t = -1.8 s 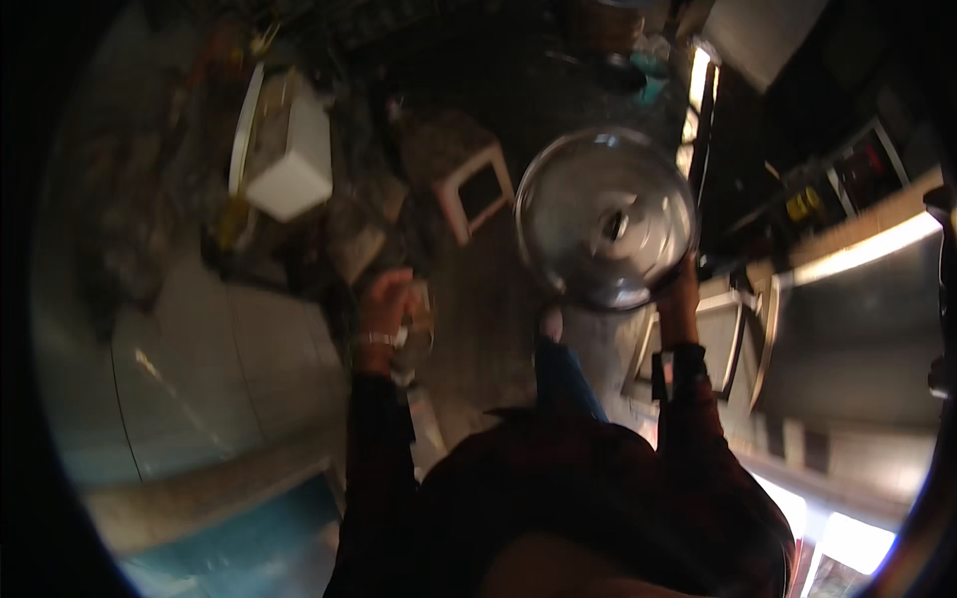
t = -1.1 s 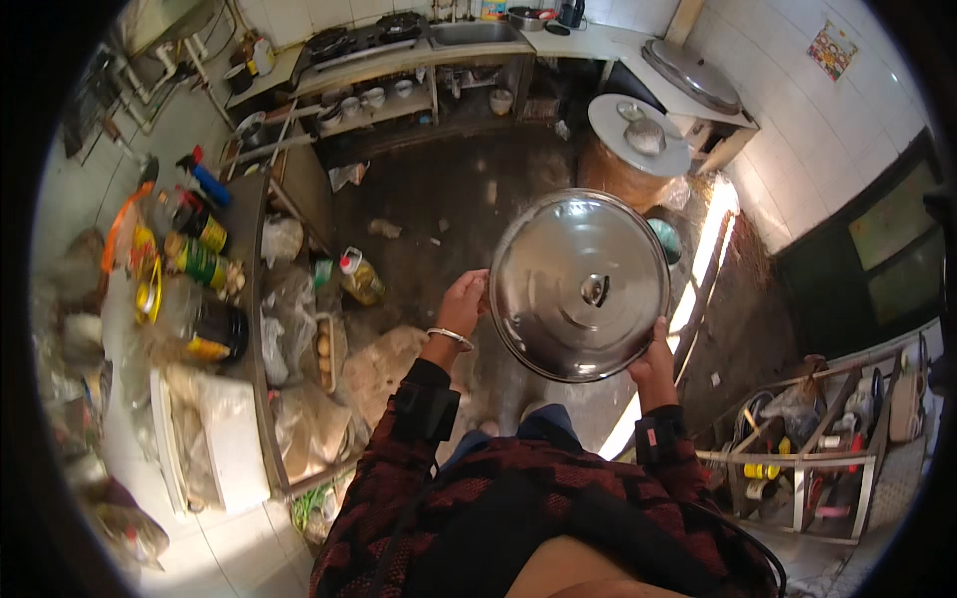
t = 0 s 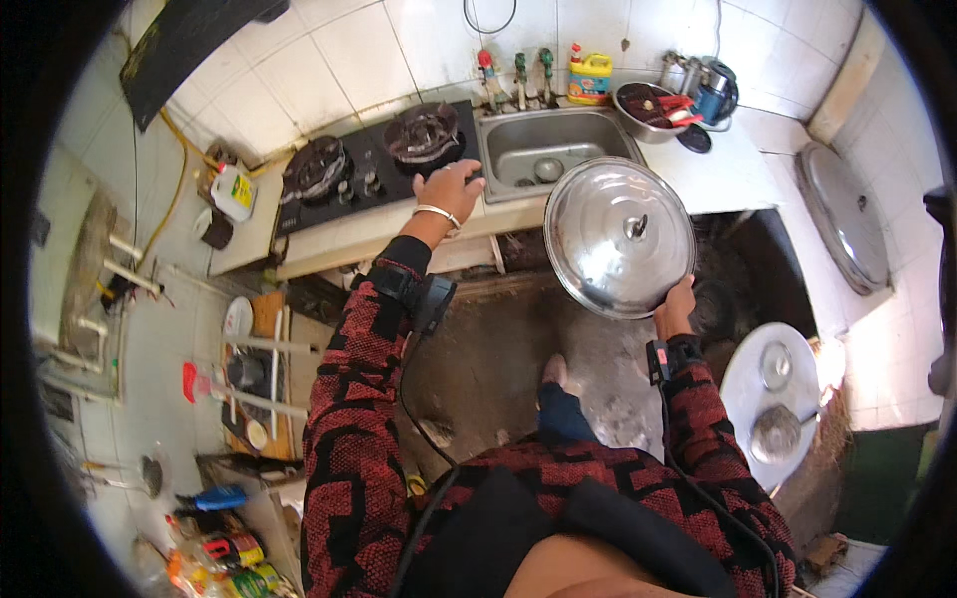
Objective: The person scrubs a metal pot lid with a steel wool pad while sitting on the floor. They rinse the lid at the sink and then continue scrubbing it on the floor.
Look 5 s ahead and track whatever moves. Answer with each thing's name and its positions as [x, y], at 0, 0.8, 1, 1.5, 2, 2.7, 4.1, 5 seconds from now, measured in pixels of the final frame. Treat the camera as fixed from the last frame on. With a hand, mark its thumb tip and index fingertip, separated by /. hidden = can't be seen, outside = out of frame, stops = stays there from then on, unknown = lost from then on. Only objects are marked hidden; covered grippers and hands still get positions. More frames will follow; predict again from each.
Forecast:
shiny flat steel pot lid: [619, 238] [535, 162] [529, 170] [558, 173] [544, 158] [562, 163] [531, 163] [527, 169]
left hand: [482, 181]/[475, 166] [482, 65]/[492, 58] [486, 67]/[488, 56] [505, 164]/[506, 177] [509, 183]/[511, 187] [512, 170]/[506, 171] [495, 161]/[482, 171] [510, 173]/[507, 182]
right hand: [694, 275]/[676, 276] [593, 148]/[586, 165] [586, 153]/[575, 173] [606, 151]/[600, 169] [597, 155]/[585, 172] [605, 152]/[599, 157] [573, 163]/[568, 173] [569, 166]/[568, 179]

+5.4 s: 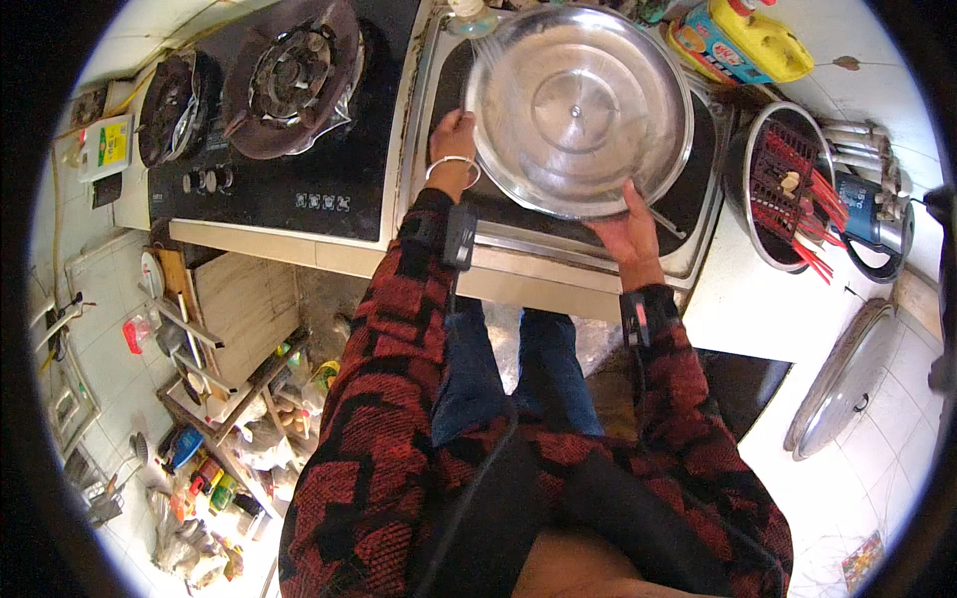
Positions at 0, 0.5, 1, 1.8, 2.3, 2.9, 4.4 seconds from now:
shiny flat steel pot lid: [577, 112] [597, 147] [539, 131] [501, 150] [606, 217] [615, 430] [499, 520]
left hand: [472, 111]/[468, 113] [529, 137]/[547, 145] [461, 144]/[466, 144] [413, 162]/[406, 172] outside outside [508, 515]/[510, 511]
right hand: [626, 181]/[610, 169] [651, 214]/[650, 188] [629, 213]/[657, 183] [604, 166]/[583, 170] [634, 226]/[628, 226] [572, 426]/[578, 424] [453, 516]/[450, 510]

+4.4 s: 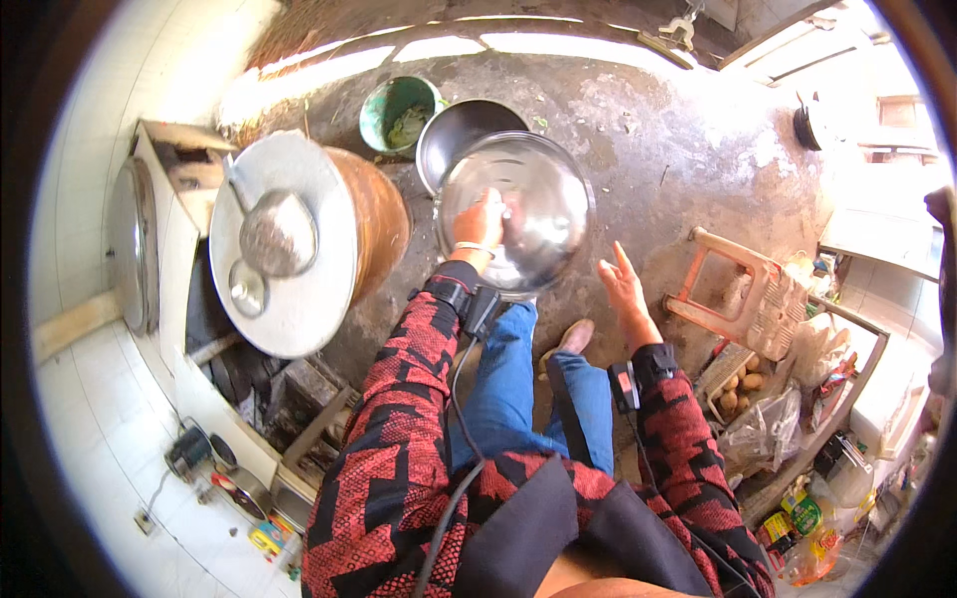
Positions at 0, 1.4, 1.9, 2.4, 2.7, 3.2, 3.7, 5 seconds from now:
shiny flat steel pot lid: [514, 214] [487, 150] [581, 129] hidden hidden hidden hidden hidden
left hand: [499, 203]/[495, 205] [476, 151]/[461, 139] [612, 87]/[595, 91] [737, 20]/[734, 14] [839, 61]/[836, 60] [868, 87]/[865, 85] unknown
right hand: [599, 265]/[615, 246] [677, 320]/[685, 317] [819, 283]/[807, 282] [873, 271]/[873, 271] [891, 280]/[883, 276] [921, 217]/[918, 213] [917, 141]/[915, 138] unknown

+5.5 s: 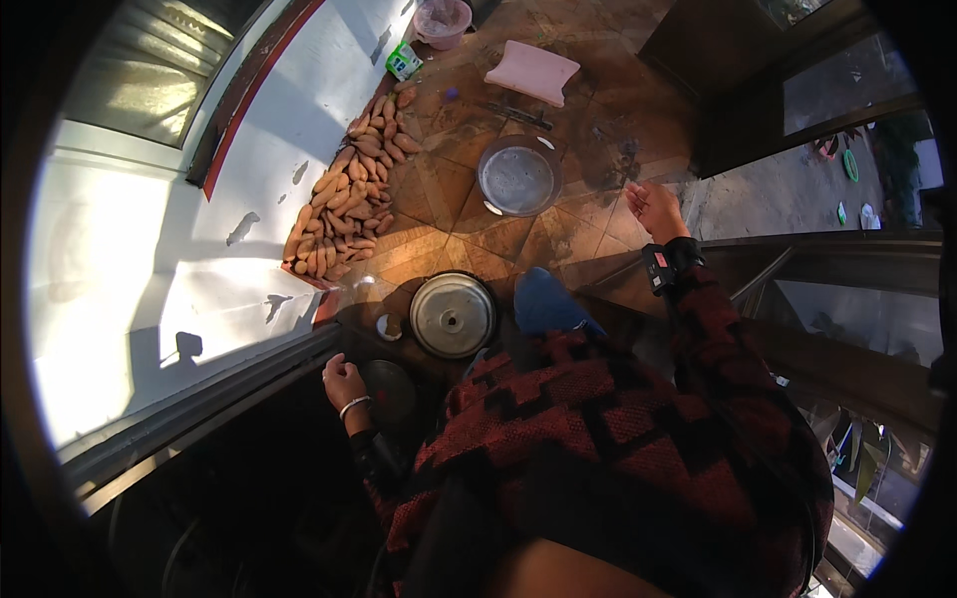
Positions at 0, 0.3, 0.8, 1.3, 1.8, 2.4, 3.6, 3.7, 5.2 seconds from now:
domed aluminum pot lid: [452, 315] [452, 315] [452, 315] [452, 315] [452, 315] [452, 315] [471, 280] [474, 275] [501, 204]
black two-handled pan: [452, 348] [452, 348] [452, 348] [452, 348] [452, 348] [452, 348] [479, 258] [483, 252] [486, 352]
left hand: [346, 366]/[341, 355] [343, 335]/[336, 329] [372, 298]/[364, 298] [406, 390]/[399, 387] [532, 270]/[536, 282] [528, 279]/[524, 279] [515, 306]/[518, 302] [520, 301]/[523, 297] [542, 202]/[532, 214]
right hand: [641, 181]/[637, 182] [614, 142]/[610, 148] [535, 72]/[534, 80] [375, 93]/[380, 101] [291, 212]/[301, 214] [408, 247]/[415, 245] [444, 256]/[445, 254] [451, 249]/[451, 246] [456, 211]/[457, 210]

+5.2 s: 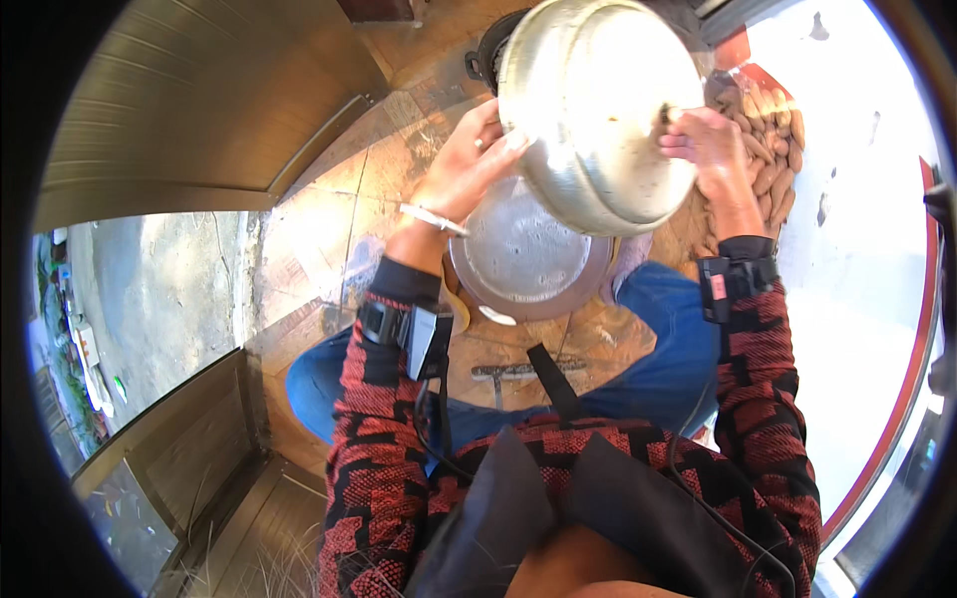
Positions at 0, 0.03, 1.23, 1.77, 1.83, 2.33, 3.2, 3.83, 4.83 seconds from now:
domed aluminum pot lid: [601, 117] [589, 133] [469, 251] [416, 214] [417, 219] [417, 242] [524, 262] [546, 176] [541, 187]
small bowl of yellow detergent: [650, 26] [650, 26] [650, 26] [650, 26] [650, 26] [650, 26] [650, 26] [650, 26] [637, 59]
left hand: [514, 113]/[523, 106] [505, 139]/[509, 130] [382, 239]/[392, 232] [322, 215]/[330, 202] [319, 226]/[330, 209] [318, 301]/[329, 275] [432, 258]/[445, 263] [455, 233]/[461, 233] [445, 241]/[454, 242]
right hand: [683, 99]/[676, 109] [666, 119]/[661, 129] [877, 354]/[878, 325] [550, 239]/[547, 229] [542, 251]/[534, 237] [544, 254]/[535, 237] [548, 246]/[566, 213] [653, 73]/[656, 68] [648, 73]/[650, 74]

